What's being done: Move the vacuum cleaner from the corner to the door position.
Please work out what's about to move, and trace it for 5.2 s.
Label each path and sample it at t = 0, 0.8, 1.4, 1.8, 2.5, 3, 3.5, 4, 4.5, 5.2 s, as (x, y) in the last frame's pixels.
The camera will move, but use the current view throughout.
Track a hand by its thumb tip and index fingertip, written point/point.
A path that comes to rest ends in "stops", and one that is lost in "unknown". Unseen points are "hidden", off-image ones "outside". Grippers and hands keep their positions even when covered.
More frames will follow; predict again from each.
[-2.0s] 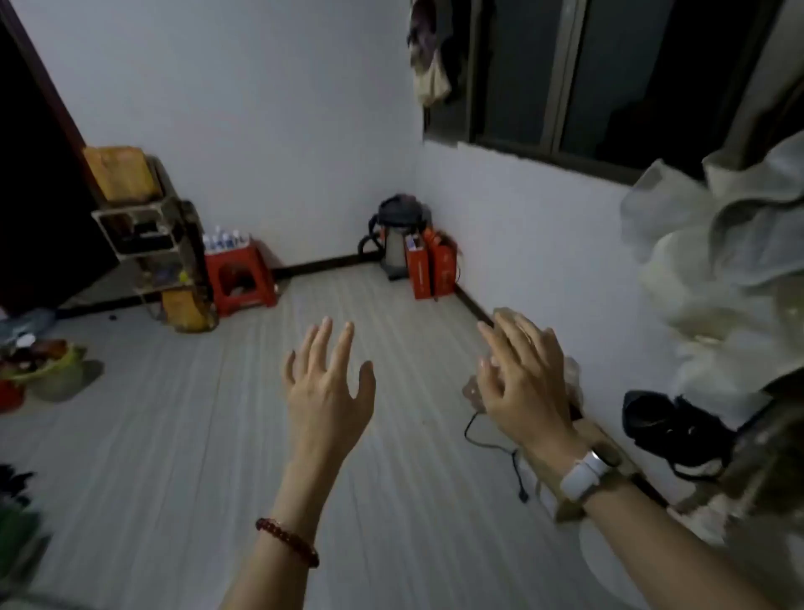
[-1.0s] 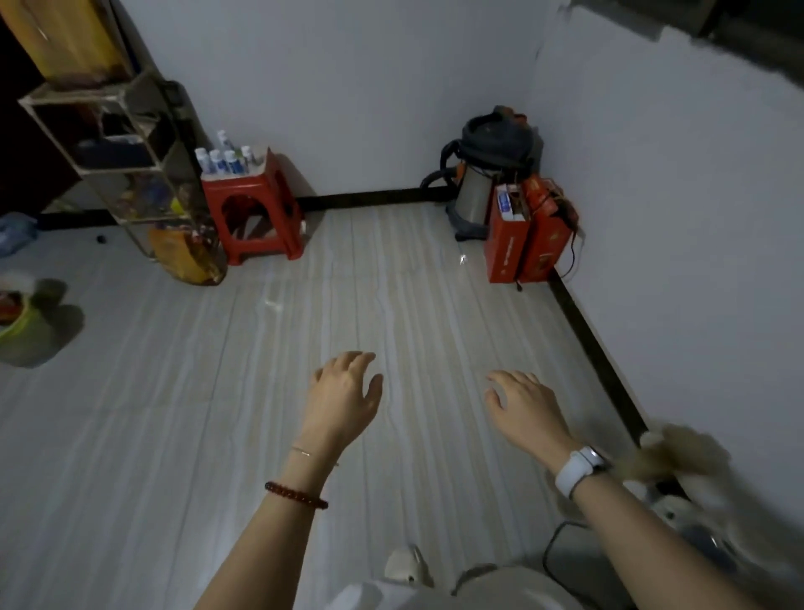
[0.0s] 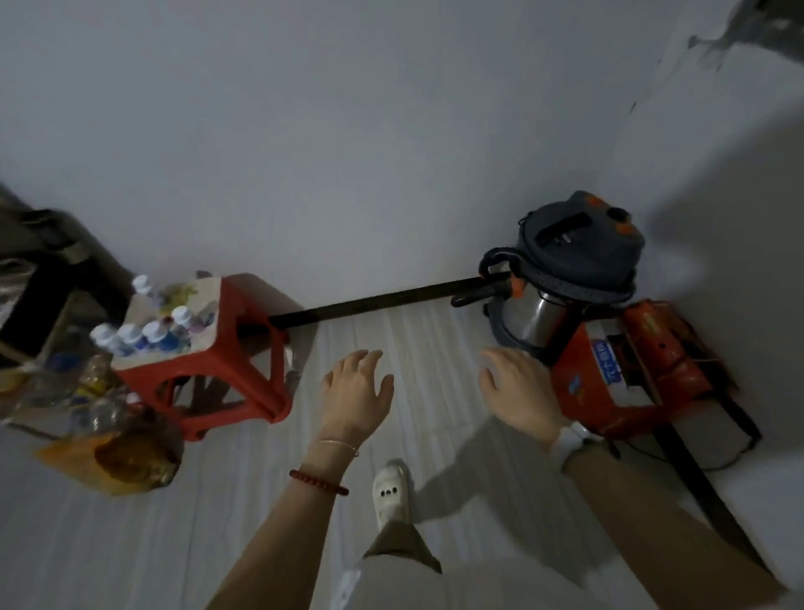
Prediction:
grey canister vacuum cleaner: (568, 264) (568, 264) (569, 269) (563, 274) (498, 317) (464, 376) (442, 495) outside outside outside
left hand: (389, 373)/(377, 345) (490, 167)/(491, 167) (555, 194)/(565, 184) (561, 208)/(575, 195) (498, 254)/(508, 241) (477, 304)/(503, 303) (477, 433)/(526, 447) outside outside unknown
right hand: (486, 368)/(488, 369) (545, 208)/(555, 209) (566, 213)/(591, 222) (558, 218)/(581, 227) (496, 266)/(520, 276) (458, 316)/(477, 336) (445, 430)/(449, 466) (509, 591)/outside outside unknown

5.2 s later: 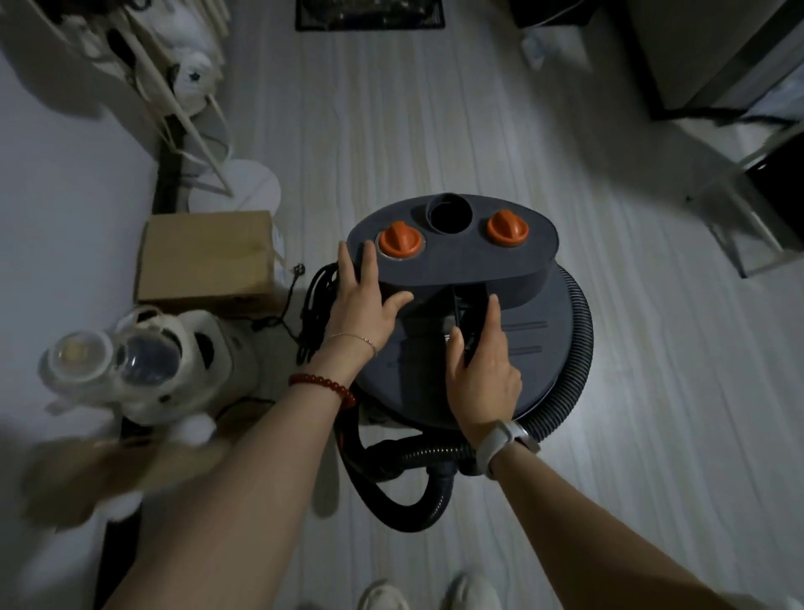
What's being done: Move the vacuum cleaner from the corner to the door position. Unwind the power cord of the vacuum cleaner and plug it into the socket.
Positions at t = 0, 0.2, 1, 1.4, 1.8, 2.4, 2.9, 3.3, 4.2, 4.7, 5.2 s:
grey canister vacuum cleaner: (457, 312) (450, 207) outside outside outside outside outside stops
black power cord with plug: (315, 312) (315, 312) (315, 312) (315, 312) (315, 312) (315, 312) outside outside outside outside outside
left hand: (407, 285)/(363, 231) (400, 173)/(363, 124) outside outside outside outside outside outside outside outside outside
right hand: (453, 326)/(495, 288) (439, 203)/(476, 172) outside outside outside outside outside outside outside outside outside

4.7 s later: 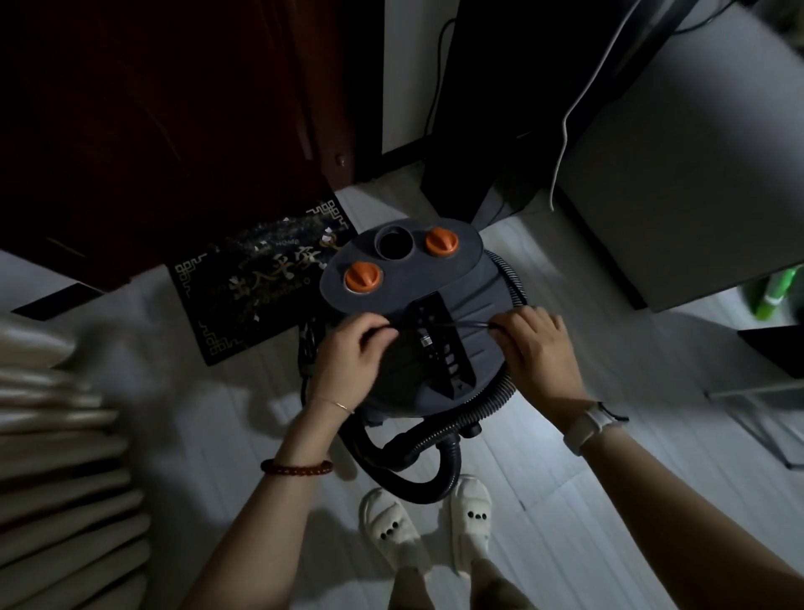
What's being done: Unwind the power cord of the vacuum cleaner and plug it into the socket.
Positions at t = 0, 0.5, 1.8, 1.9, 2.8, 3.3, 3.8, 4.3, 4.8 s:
black power cord with plug: (440, 325) (441, 212) (299, 348) (301, 280) (571, 212) (629, 329) (650, 293) (599, 293) (553, 324)
left hand: (386, 326)/(382, 325) (403, 247)/(405, 254) (254, 349)/(259, 347) (262, 278)/(248, 272) (547, 203)/(533, 198) (605, 314)/(589, 305) (641, 275)/(632, 284) (554, 247)/(546, 251) (502, 278)/(493, 270)
right hand: (495, 325)/(494, 322) (505, 168)/(487, 156) (354, 262)/(347, 295) (373, 202)/(373, 236) (628, 158)/(608, 165) (706, 265)/(683, 264) (706, 236)/(685, 236) (578, 240)/(566, 241) (514, 268)/(507, 268)

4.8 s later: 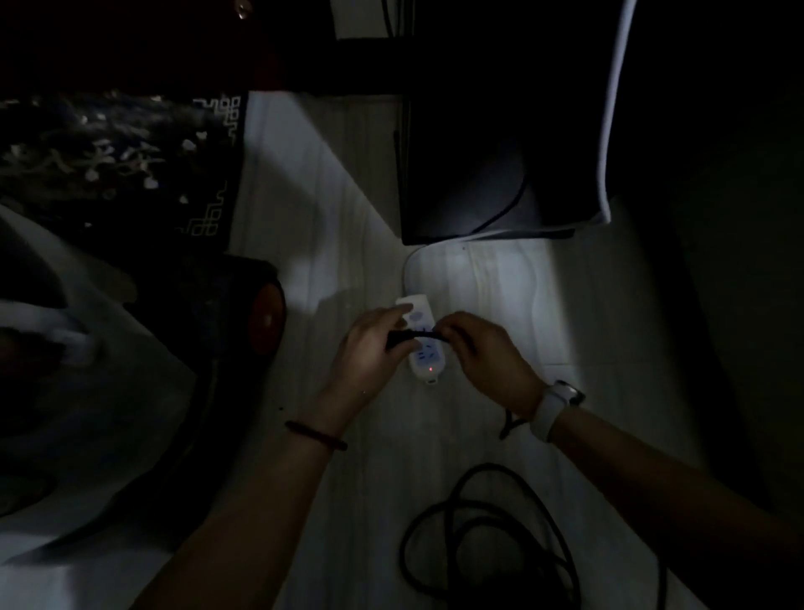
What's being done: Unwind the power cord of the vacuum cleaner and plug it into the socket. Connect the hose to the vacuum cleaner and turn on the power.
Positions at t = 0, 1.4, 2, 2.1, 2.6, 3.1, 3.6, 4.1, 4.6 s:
grey canister vacuum cleaner: (94, 377) (94, 377) (94, 377) (94, 377) (94, 377) (94, 377) (94, 377) (94, 377) outside
black power cord with plug: (484, 528) (488, 539) (484, 528) (484, 527) (487, 524) (489, 521) outside stops
white power strip: (421, 340) (419, 336) (418, 340) (418, 339) (431, 321) (425, 322) (414, 326) stops
left hand: (413, 340)/(405, 315) (407, 356)/(402, 316) (399, 338)/(405, 321) (397, 335)/(404, 323) (405, 341)/(405, 321) (395, 340)/(393, 305) unknown
right hand: (448, 328)/(436, 324) (447, 368)/(448, 355) (419, 363)/(417, 358) (418, 362)/(416, 357) (456, 339)/(445, 331) (444, 344)/(441, 340) (373, 341)/(364, 324) unknown

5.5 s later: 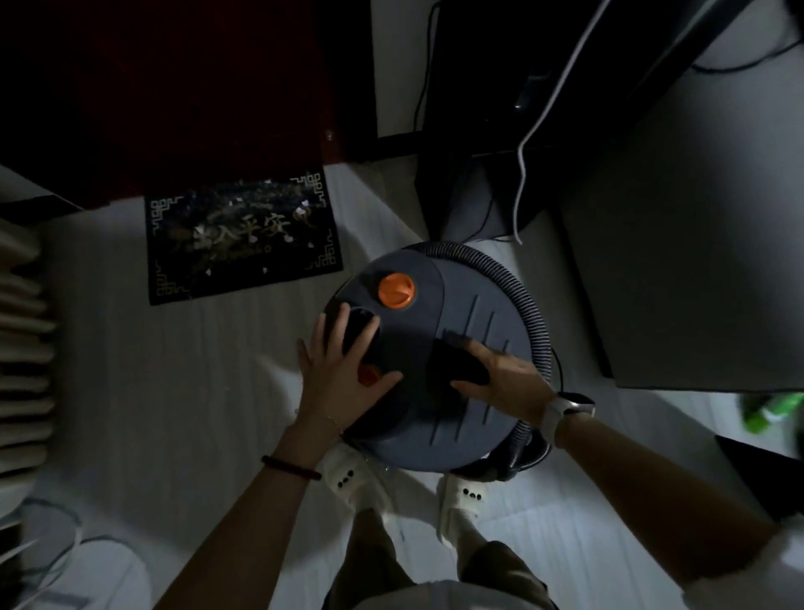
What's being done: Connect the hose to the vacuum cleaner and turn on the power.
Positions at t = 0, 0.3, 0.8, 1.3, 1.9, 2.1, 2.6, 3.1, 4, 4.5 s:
grey canister vacuum cleaner: (430, 358) (459, 371) (475, 370) (479, 369) (502, 384) stops
black vacuum hose with orange handle: (521, 302) (521, 302) (630, 386) (621, 390) (643, 341) (550, 310) (453, 487) outside (244, 577) (358, 381)
left hand: (401, 372)/(378, 314) (496, 402)/(476, 339) (535, 410)/(528, 364) (527, 414)/(522, 363) (529, 371)/(513, 315) (522, 337)/(496, 261) (406, 486)/(411, 439) outside (322, 442)/(311, 452) (404, 374)/(395, 358)
right hand: (452, 378)/(454, 328) (520, 386)/(524, 342) (601, 457)/(628, 437) (598, 435)/(609, 426) (647, 377)/(655, 351) (571, 343)/(578, 305) (543, 455)/(575, 429) (558, 585)/(577, 579) (442, 499)/(478, 451) (530, 378)/(559, 342)

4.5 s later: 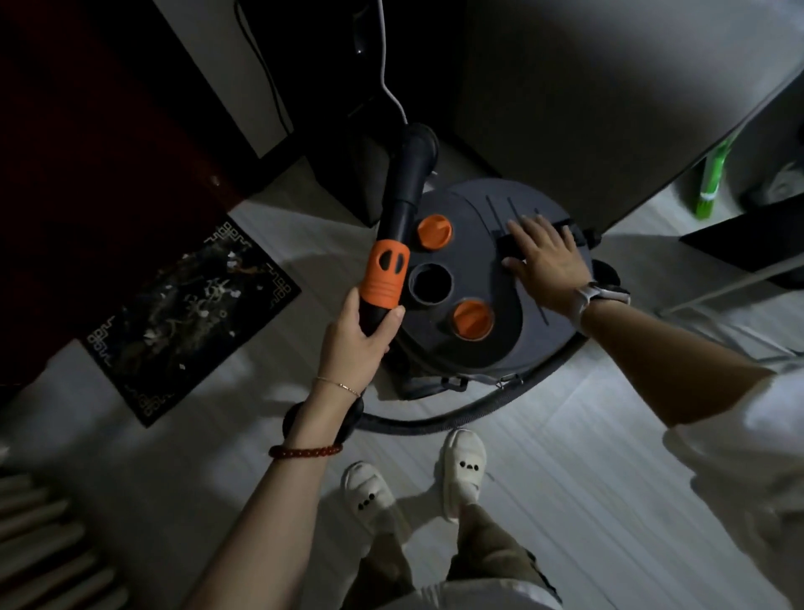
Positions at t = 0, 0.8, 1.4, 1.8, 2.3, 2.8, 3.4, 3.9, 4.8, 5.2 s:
grey canister vacuum cleaner: (484, 283) (474, 284) (470, 335) (501, 373) (577, 392) (572, 394) (587, 361) (600, 307) (628, 277) (630, 270)
black vacuum hose with orange handle: (364, 333) (399, 317) (414, 352) (434, 400) (520, 361) (502, 384) (523, 312) (481, 316) (535, 251) (533, 232)
left hand: (399, 306)/(385, 298) (424, 293)/(409, 291) (447, 337)/(399, 323) (460, 390)/(422, 348) (553, 365)/(530, 325) (530, 376)/(499, 339) (554, 309)/(532, 280) (519, 316)/(501, 285) (569, 243)/(548, 220) (572, 225)/(544, 207)
right hand: (504, 256)/(510, 214) (491, 267)/(496, 230) (487, 342)/(521, 335) (515, 391)/(550, 390) (591, 411)/(617, 437) (574, 431)/(605, 416) (581, 376)/(604, 382) (597, 306)/(621, 314) (656, 279)/(676, 276) (615, 204)/(605, 179)

